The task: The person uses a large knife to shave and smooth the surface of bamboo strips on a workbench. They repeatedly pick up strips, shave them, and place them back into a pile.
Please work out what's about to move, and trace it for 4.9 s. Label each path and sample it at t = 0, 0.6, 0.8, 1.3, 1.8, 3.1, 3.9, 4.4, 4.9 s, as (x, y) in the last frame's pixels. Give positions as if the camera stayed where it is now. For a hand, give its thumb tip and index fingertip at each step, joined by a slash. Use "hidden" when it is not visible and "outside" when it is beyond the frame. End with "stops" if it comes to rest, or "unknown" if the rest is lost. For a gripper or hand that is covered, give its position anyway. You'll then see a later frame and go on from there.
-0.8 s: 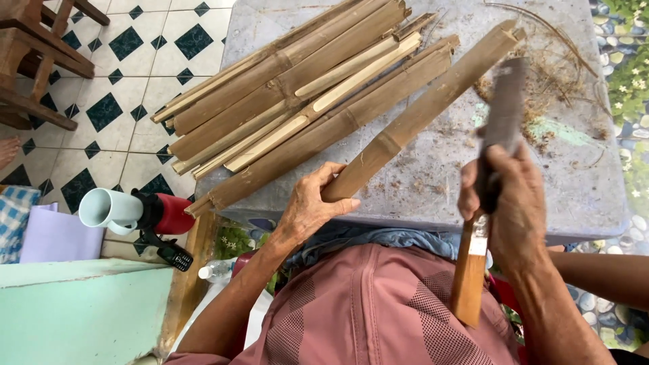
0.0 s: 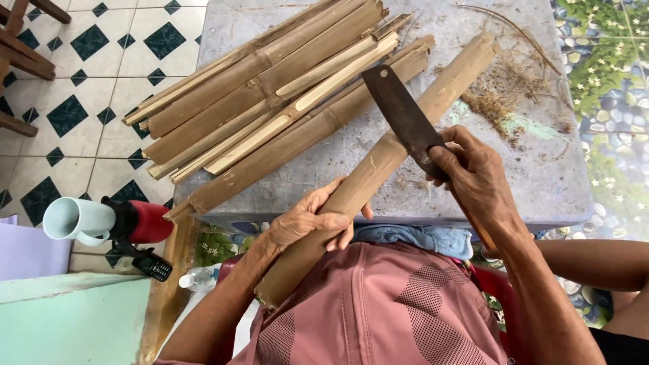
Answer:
large knife with wooden handle: (434, 157) (427, 159) (415, 168) (420, 164) (422, 162) (421, 162) (426, 155) (437, 185) (427, 185)
wide brown bamboo strip: (375, 170) (375, 166) (372, 165) (369, 157) (371, 165) (375, 176) (371, 174) (364, 167) (362, 175)
left hand: (352, 220)/(368, 181) (353, 218)/(367, 185) (351, 217)/(365, 184) (352, 219)/(363, 183) (354, 221)/(361, 190) (351, 226)/(366, 198) (346, 223)/(363, 188) (347, 212)/(360, 184) (355, 211)/(362, 179)
right hand: (432, 151)/(431, 148) (425, 147)/(430, 163) (419, 156)/(423, 174) (425, 153)/(427, 171) (430, 154)/(429, 165) (422, 155)/(426, 169) (423, 148)/(428, 163) (428, 176)/(425, 166) (418, 174)/(414, 159)

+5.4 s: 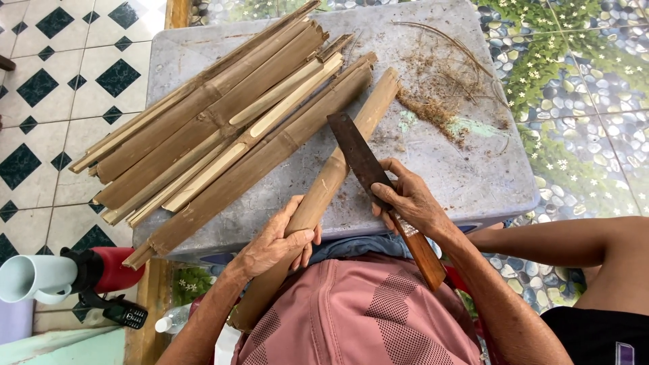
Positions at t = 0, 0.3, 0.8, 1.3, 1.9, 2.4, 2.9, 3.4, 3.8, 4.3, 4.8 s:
large knife with wooden handle: (383, 195) (382, 194) (385, 198) (392, 193) (374, 231) (369, 247) (364, 252) (387, 231) (397, 220) (396, 225) (425, 201)
wide brown bamboo strip: (319, 195) (319, 195) (336, 183) (319, 158) (313, 191) (308, 206) (307, 209) (310, 208) (310, 207) (308, 209) (302, 211)
left hand: (317, 234)/(322, 199) (317, 234)/(323, 201) (309, 244)/(311, 208) (301, 229)/(290, 195) (300, 234)/(293, 204) (309, 238)/(299, 211) (311, 240)/(303, 214) (300, 244)/(297, 218) (299, 243)/(295, 218) (299, 243)/(295, 221) (292, 244)/(290, 225)
right hand: (373, 187)/(367, 174) (372, 187)/(365, 172) (381, 190)/(376, 148) (388, 192)/(371, 164) (357, 238)/(357, 208) (348, 234)/(338, 201) (346, 237)/(337, 192) (368, 218)/(357, 176) (377, 206)/(371, 167) (379, 207)/(373, 166) (404, 186)/(401, 160)

